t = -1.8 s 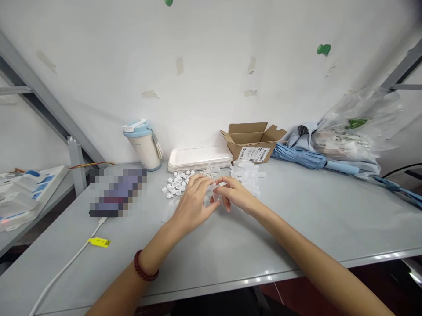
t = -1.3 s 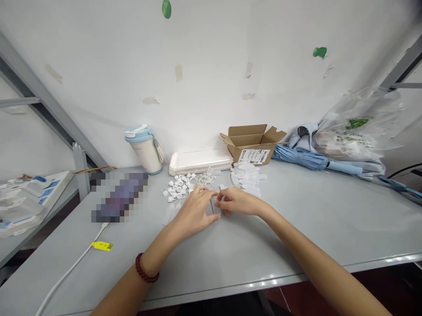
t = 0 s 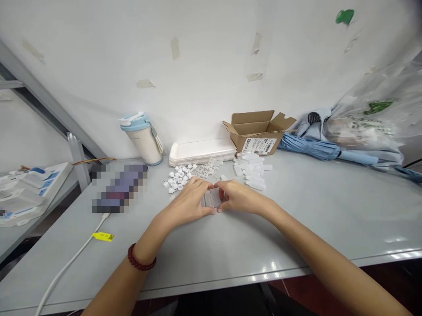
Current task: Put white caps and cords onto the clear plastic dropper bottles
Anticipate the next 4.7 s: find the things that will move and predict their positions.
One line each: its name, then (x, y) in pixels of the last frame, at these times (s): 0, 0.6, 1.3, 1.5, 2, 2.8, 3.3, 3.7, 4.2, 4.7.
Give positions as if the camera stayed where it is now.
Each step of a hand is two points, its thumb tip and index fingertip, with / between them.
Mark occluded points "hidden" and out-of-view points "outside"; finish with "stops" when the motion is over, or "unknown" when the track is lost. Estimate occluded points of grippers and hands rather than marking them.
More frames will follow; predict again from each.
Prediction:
clear plastic dropper bottle: hidden hidden hidden (229, 177) (222, 172) (215, 175) (216, 173) (219, 172) (218, 177) (218, 175)
small white dropper tip: hidden hidden hidden hidden hidden (206, 169) (209, 167) (215, 167) (214, 171) (214, 166)
left hand: (216, 211)/(217, 192) (195, 175)/(198, 179) (195, 180)/(204, 179) (194, 180)/(203, 177) (191, 178)/(197, 165) (203, 182)/(210, 165) (208, 187)/(215, 168) (212, 191)/(223, 169) (212, 183)/(216, 175) (220, 187)/(220, 173)
right hand: (219, 211)/(213, 193) (219, 213)/(213, 194) (226, 186)/(226, 178) (231, 181)/(232, 182) (230, 174)/(229, 177) (218, 174)/(216, 181) (220, 172)/(215, 174) (219, 170)/(214, 167) (215, 174)/(215, 171) (215, 173)/(219, 171)

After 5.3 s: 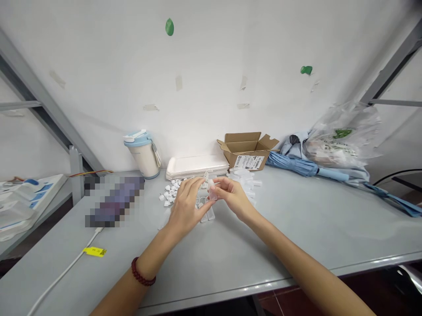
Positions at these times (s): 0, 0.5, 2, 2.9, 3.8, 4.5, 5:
clear plastic dropper bottle: (212, 189) (214, 194) (216, 209) stops
small white dropper tip: (208, 179) hidden hidden (213, 198) stops
left hand: (212, 199)/(209, 180) (214, 205)/(214, 189) (217, 216)/(218, 201) (187, 185)/(190, 184) (186, 185)/(189, 181) (214, 185)/(214, 186) (209, 170)/(212, 172)
right hand: (210, 186)/(210, 183) (211, 194)/(217, 193) (221, 205)/(216, 205) (237, 181)/(236, 176) (219, 179)/(212, 181) (236, 177)/(231, 172) (234, 178)/(229, 173)

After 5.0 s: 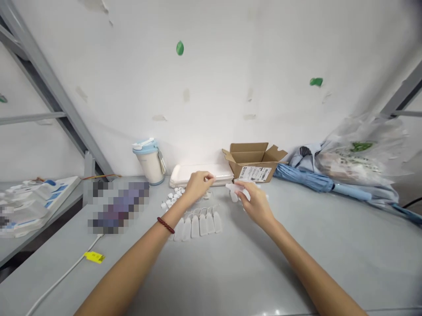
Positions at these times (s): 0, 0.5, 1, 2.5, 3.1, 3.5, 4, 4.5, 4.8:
clear plastic dropper bottle: (233, 188) (219, 199) (217, 201) (225, 206) (222, 220) (225, 224) stops
small white dropper tip: (214, 178) (211, 198) (210, 199) (222, 199) (221, 204) (221, 208) (220, 212) stops
left hand: (212, 180)/(215, 182) (210, 201)/(213, 204) (211, 198)/(212, 199) (226, 213)/(228, 201) (224, 229)/(222, 214) (218, 215)/(216, 208) (207, 189)/(213, 185) (198, 193)/(205, 179) (196, 197)/(208, 180)
right hand: (237, 191)/(232, 185) (225, 200)/(221, 195) (222, 204)/(218, 201) (221, 202)/(220, 201) (228, 215)/(225, 220) (230, 206)/(227, 209) (232, 199)/(230, 199) (235, 198)/(228, 195) (234, 201)/(227, 198)

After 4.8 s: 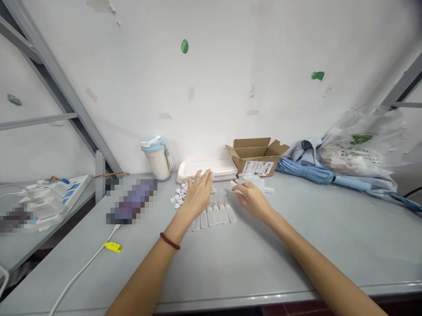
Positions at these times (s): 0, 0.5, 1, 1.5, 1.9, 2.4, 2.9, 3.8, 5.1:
clear plastic dropper bottle: (235, 186) (233, 189) (227, 190) (226, 192) (225, 193) (227, 191) (228, 192) (236, 202) (236, 213)
small white dropper tip: hidden hidden (214, 182) (219, 185) (219, 183) (221, 183) (224, 188) (233, 194) hidden
left hand: (203, 192)/(214, 176) (201, 182)/(209, 169) (214, 184)/(217, 182) (219, 187)/(219, 182) (218, 183)/(218, 178) (223, 186)/(221, 177) (224, 189)/(219, 176) (237, 209)/(237, 196) (238, 223)/(236, 206)
right hand: (239, 196)/(232, 193) (235, 195)/(229, 193) (231, 198)/(225, 196) (231, 199)/(225, 199) (231, 200)/(225, 200) (232, 197)/(227, 199) (229, 197)/(225, 187) (235, 199)/(235, 198) (243, 208)/(239, 210)

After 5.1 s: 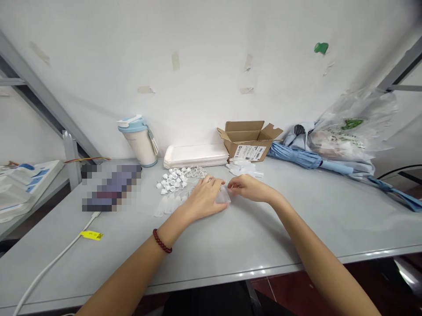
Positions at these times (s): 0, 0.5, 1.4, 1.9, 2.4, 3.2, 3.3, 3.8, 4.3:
clear plastic dropper bottle: hidden (242, 190) (232, 177) (223, 177) (220, 177) (226, 175) (228, 176) (233, 189) (232, 194)
small white dropper tip: hidden hidden (192, 168) (208, 169) (214, 174) (224, 167) (227, 169) (229, 181) hidden
left hand: (227, 204)/(226, 188) (183, 172)/(188, 173) (192, 167)/(194, 170) (209, 170)/(209, 172) (215, 172)/(215, 172) (224, 181)/(227, 168) (229, 185)/(232, 171) (235, 195)/(233, 183) (233, 200)/(232, 188)
right hand: (232, 190)/(229, 192) (246, 191)/(248, 190) (232, 179)/(233, 177) (224, 181)/(224, 179) (220, 182)/(219, 180) (225, 175)/(225, 171) (226, 175)/(226, 173) (234, 182)/(233, 186) (235, 188)/(231, 192)

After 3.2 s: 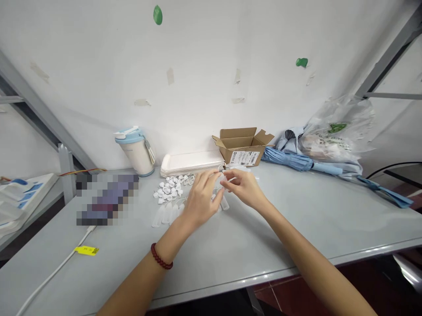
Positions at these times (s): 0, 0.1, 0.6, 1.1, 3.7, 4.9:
clear plastic dropper bottle: (222, 181) (224, 182) (230, 195) (229, 200) stops
small white dropper tip: (220, 174) (222, 175) (226, 187) hidden (224, 192) (224, 192)
left hand: (221, 188)/(223, 174) (225, 191)/(227, 177) (232, 201)/(229, 189) (230, 205)/(228, 193) (187, 173)/(187, 171) (183, 183)/(188, 182)
right hand: (221, 181)/(221, 177) (222, 181)/(222, 179) (230, 187)/(230, 192) (232, 194)/(228, 197) unknown

